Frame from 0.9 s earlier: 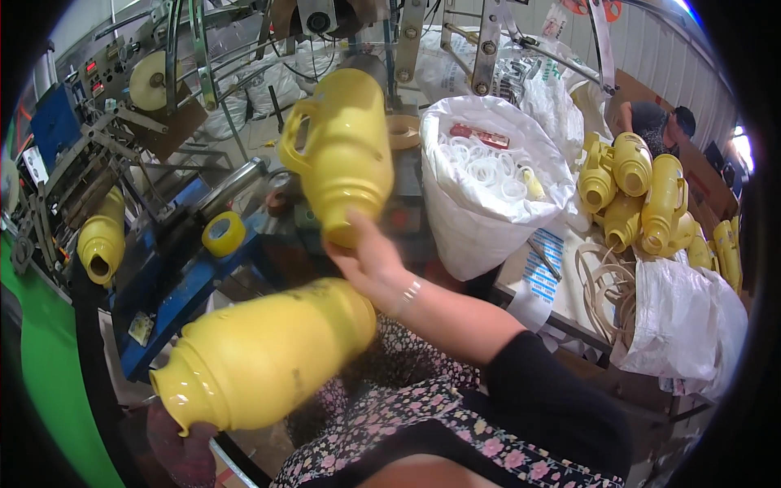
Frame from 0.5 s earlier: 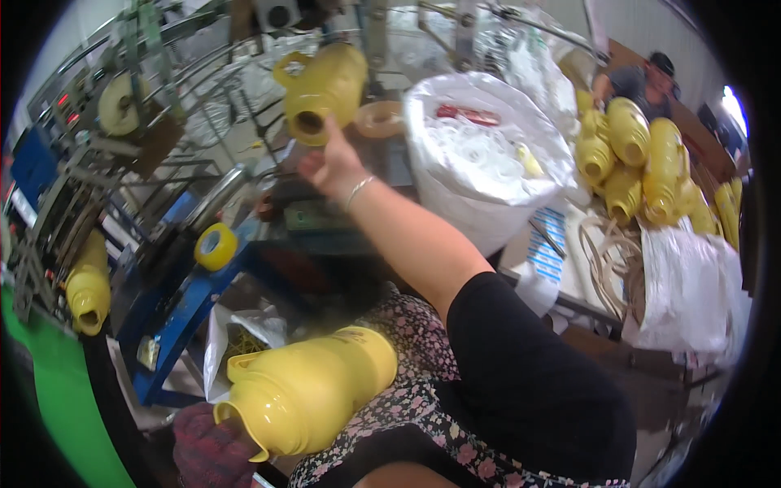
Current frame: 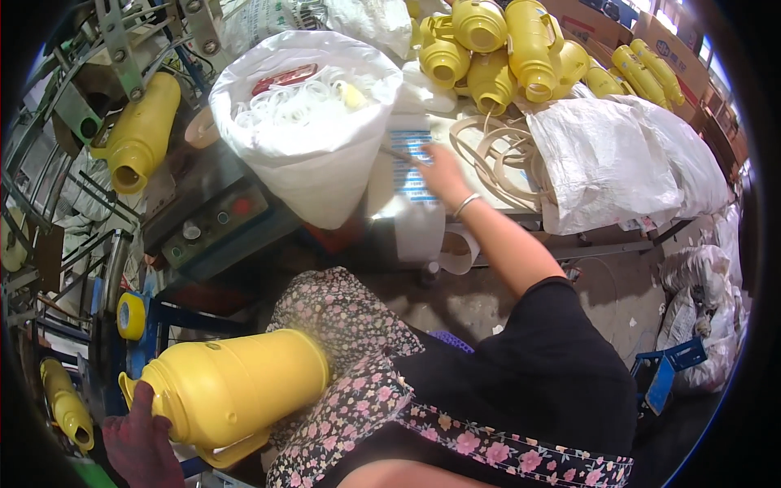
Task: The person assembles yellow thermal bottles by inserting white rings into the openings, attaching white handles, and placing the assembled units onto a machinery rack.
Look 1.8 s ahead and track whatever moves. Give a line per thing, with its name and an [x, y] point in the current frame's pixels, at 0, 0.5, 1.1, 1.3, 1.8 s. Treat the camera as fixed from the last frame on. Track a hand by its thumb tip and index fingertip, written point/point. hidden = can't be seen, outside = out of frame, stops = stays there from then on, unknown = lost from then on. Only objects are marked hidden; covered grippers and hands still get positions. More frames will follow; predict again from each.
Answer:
yellow thermal bottle: [229, 389] [229, 357] [224, 373] [216, 380] [231, 355]
curved white plastic handle: hidden [496, 93] [171, 247] [153, 292] [141, 304]
left hand: [165, 424]/[142, 384] [174, 373]/[174, 333] [216, 396]/[212, 369] [219, 398]/[215, 373] [170, 356]/[173, 340]
right hand: [416, 162]/[422, 149] [503, 113]/[514, 119] [213, 273]/[219, 280] [200, 314]/[203, 314] [200, 301]/[187, 273]

